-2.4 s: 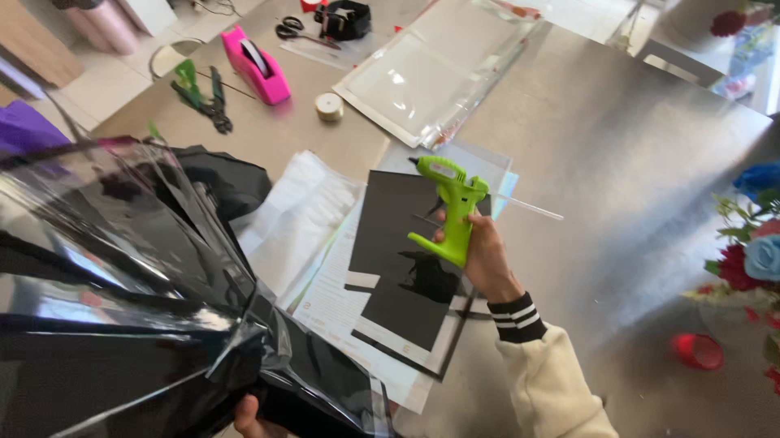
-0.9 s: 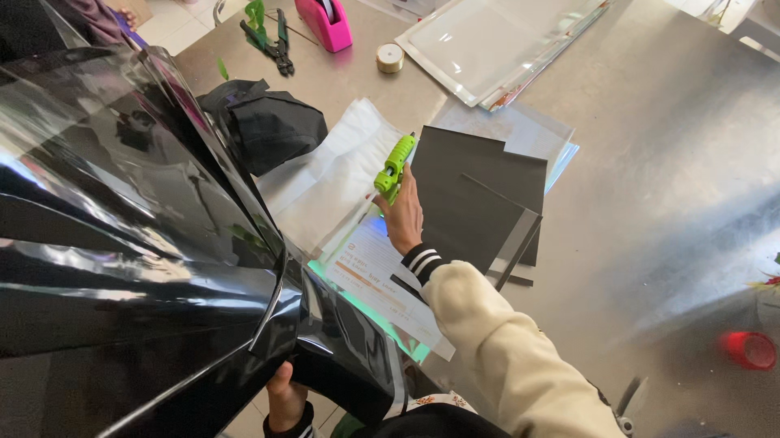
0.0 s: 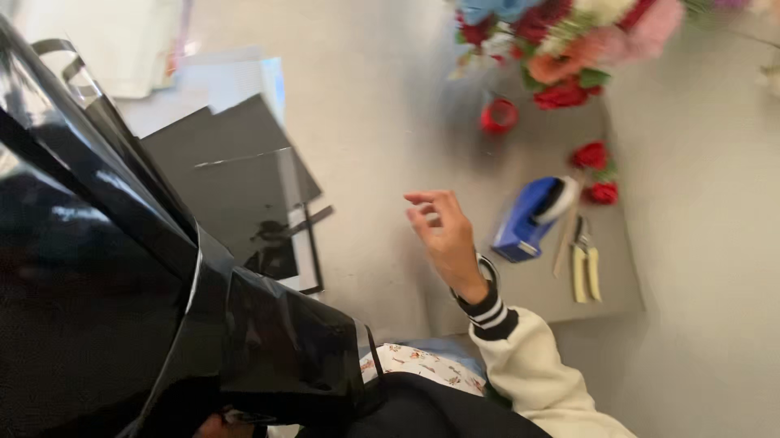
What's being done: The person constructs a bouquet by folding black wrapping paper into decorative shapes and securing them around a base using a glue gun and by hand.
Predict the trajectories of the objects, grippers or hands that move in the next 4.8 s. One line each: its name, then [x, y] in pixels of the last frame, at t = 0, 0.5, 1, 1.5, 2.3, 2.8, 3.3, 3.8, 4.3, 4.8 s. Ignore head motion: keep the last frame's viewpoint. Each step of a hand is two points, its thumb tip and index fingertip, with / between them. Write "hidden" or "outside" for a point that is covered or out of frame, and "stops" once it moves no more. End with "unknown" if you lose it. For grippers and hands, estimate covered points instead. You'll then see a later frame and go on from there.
black-wrapped bouquet with teddy bear: [122, 280] [317, 147] [358, 152] [352, 137] [292, 150] [300, 151] [334, 145] [346, 128] [369, 151] [385, 146]
left hand: [237, 402]/[212, 402] [370, 257]/[372, 250] [393, 227]/[404, 216] [387, 215]/[404, 202] [386, 226]/[390, 209] [368, 225]/[391, 205] [397, 213]/[406, 198] [427, 191]/[408, 181] [438, 194]/[408, 183] [446, 208]/[425, 196]
right hand: [406, 213]/[409, 196] [537, 246]/[536, 246] [547, 258]/[544, 259] [523, 269]/[522, 271] [445, 216]/[452, 215] [447, 206]/[454, 219] [445, 197]/[455, 221] [447, 213]/[456, 188] [444, 204]/[442, 202] [439, 210]/[441, 208]

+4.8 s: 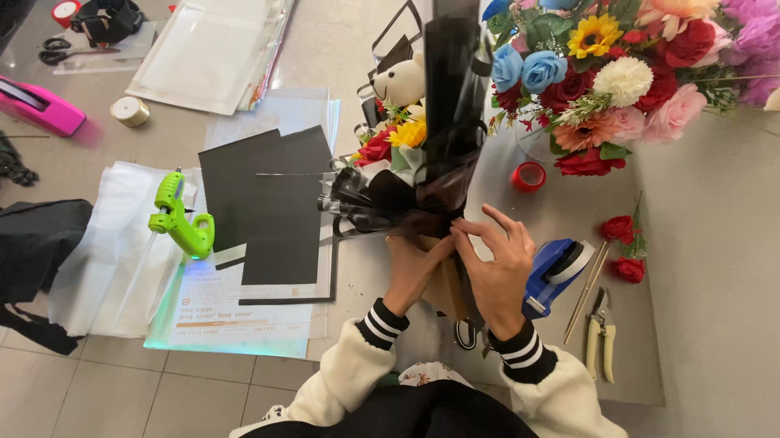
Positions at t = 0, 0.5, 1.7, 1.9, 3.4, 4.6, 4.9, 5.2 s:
black-wrapped bouquet with teddy bear: [420, 164] [422, 167] [401, 172] [395, 173] [390, 167] stops
black wrapping sheet: [301, 152] [301, 152] [301, 152] [301, 152] [301, 152] [313, 195] [308, 215] [329, 168]
black wrapping sheet: [286, 237] [286, 237] [286, 237] [286, 237] [286, 237] [260, 277] [254, 287] [299, 289]
left hand: [461, 227]/[447, 216] [445, 245]/[394, 224] [431, 232]/[374, 211] [426, 236]/[372, 220] [342, 257]/[340, 246] [258, 321]/[245, 300] [256, 322]/[243, 302] [289, 331]/[276, 309]
right hand: [455, 227]/[456, 226] [440, 243]/[438, 239] [439, 243]/[419, 222] [433, 247]/[409, 224] [376, 242]/[378, 215] [336, 223]/[324, 214] [339, 195]/[326, 196] [358, 150]/[341, 141]

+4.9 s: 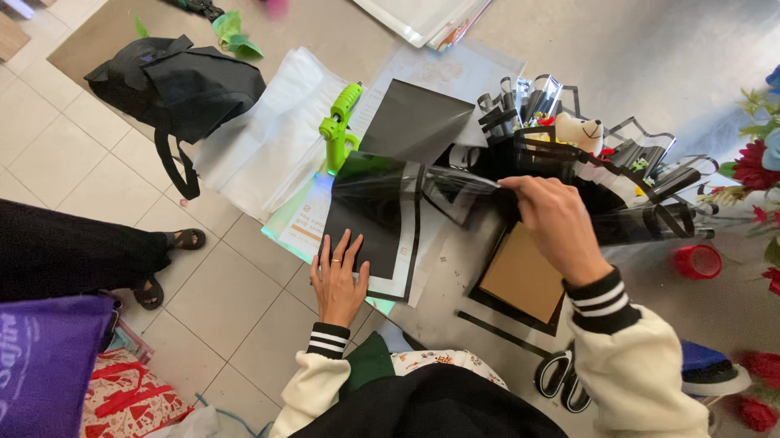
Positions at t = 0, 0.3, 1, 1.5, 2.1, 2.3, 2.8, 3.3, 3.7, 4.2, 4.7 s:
black wrapping sheet: [412, 124] [412, 124] [412, 124] [409, 130] [451, 185] [415, 228] [402, 234] [515, 279] [501, 304] [528, 305] [595, 314]
black wrapping sheet: [457, 189] [522, 160] [429, 240] [445, 234] [476, 187] [476, 187] [476, 187] [476, 187] [476, 187] [476, 187] hidden
black wrapping sheet: [372, 229] [413, 253] hidden hidden hidden hidden hidden hidden hidden hidden hidden
left hand: [366, 263]/[363, 239] [392, 289]/[391, 263] [348, 273]/[345, 254] [385, 283]/[374, 260] [356, 238]/[384, 225] [379, 262]/[382, 258] [358, 245]/[358, 244] [434, 266]/[435, 257] [466, 258]/[472, 246] [487, 259]/[473, 246] [566, 307]/[577, 300]
right hand: [519, 192]/[505, 187] [609, 171]/[591, 151] [409, 324]/[411, 292] [372, 182]/[372, 174] [434, 255]/[413, 234] [418, 306]/[403, 290] [425, 302]/[441, 304] [568, 323]/[597, 311] [579, 336]/[601, 321] [587, 301]/[594, 307] [588, 317]/[594, 317]

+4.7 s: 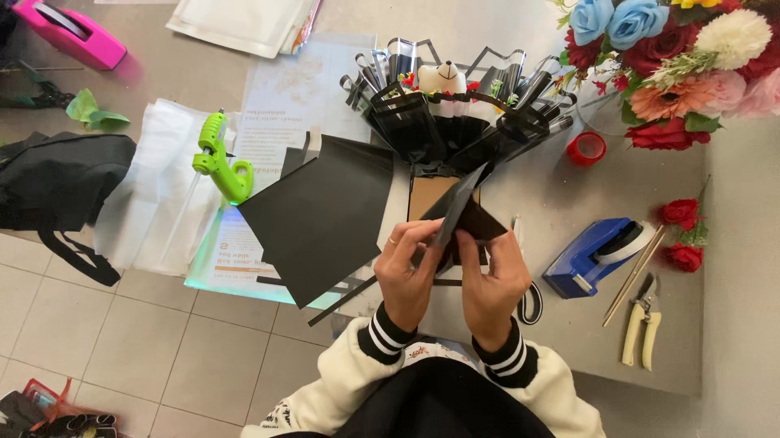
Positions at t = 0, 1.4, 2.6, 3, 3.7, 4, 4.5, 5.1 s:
black wrapping sheet: [457, 225] [450, 227] [460, 248] [469, 256] [452, 218] [424, 201] [416, 203] [459, 237]
left hand: [441, 231]/[445, 220] [458, 262]/[438, 233] [448, 266]/[440, 257] [454, 262]/[434, 246] [440, 185]/[405, 149] [384, 152]/[348, 139] [379, 164]/[341, 139] [450, 228]/[439, 220]
right hand: [465, 231]/[469, 229] [466, 244]/[463, 236] [472, 266]/[467, 264] [477, 262]/[486, 251] [496, 255]/[512, 221] [477, 320]/[524, 297] [508, 322]/[532, 289] [472, 224]/[478, 224]

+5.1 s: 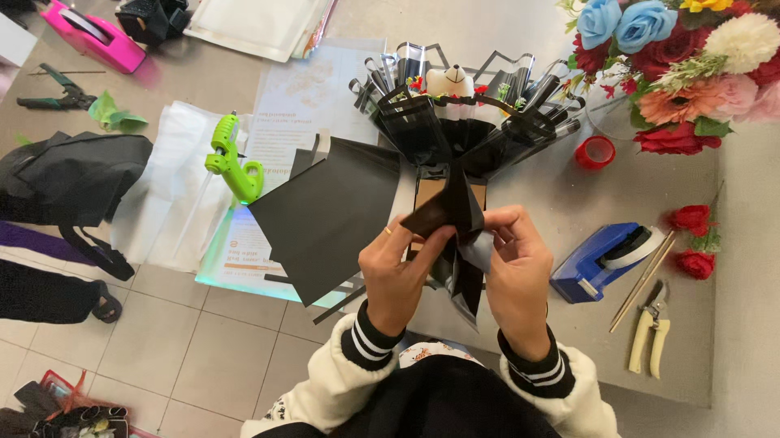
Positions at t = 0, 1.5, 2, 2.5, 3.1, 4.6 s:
black wrapping sheet: [457, 237] [471, 242] [463, 256] [460, 253] [450, 244] [418, 184]
left hand: [449, 229]/[438, 221] [467, 232]/[455, 220] [455, 233]/[453, 228] [446, 227]/[432, 236] [443, 221]/[432, 223] [369, 137]/[356, 164]
right hand: [471, 224]/[478, 225] [475, 236]/[478, 223] [469, 241]/[471, 233] [460, 224]/[486, 211] [458, 214]/[457, 213] [470, 295]/[527, 274]

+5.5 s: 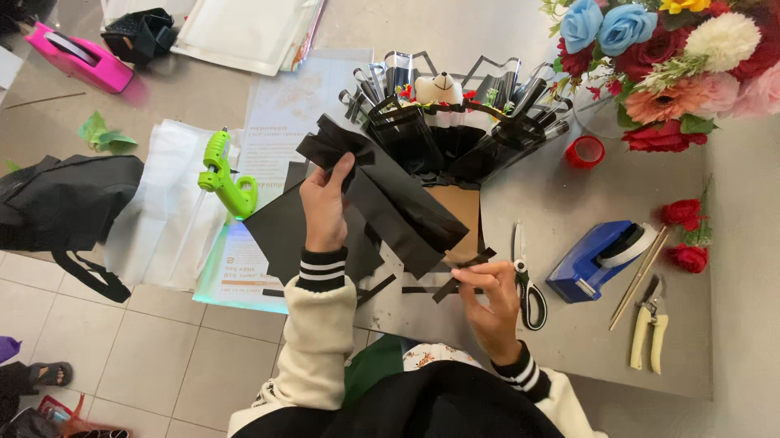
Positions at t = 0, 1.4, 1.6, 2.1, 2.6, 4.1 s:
black wrapping sheet: [390, 201] [469, 271] [469, 275] [472, 264] [483, 264] [483, 270]
left hand: [353, 154]/[350, 154] [474, 243]/[465, 240] [472, 239]/[467, 232] [475, 224]/[469, 228] [491, 222]/[484, 221] [490, 241]/[481, 238]
right hand: [462, 279]/[462, 275] [471, 228]/[472, 220] [534, 258]/[547, 241] [596, 286]/[596, 286] [581, 301]/[579, 306] [497, 233]/[521, 214]

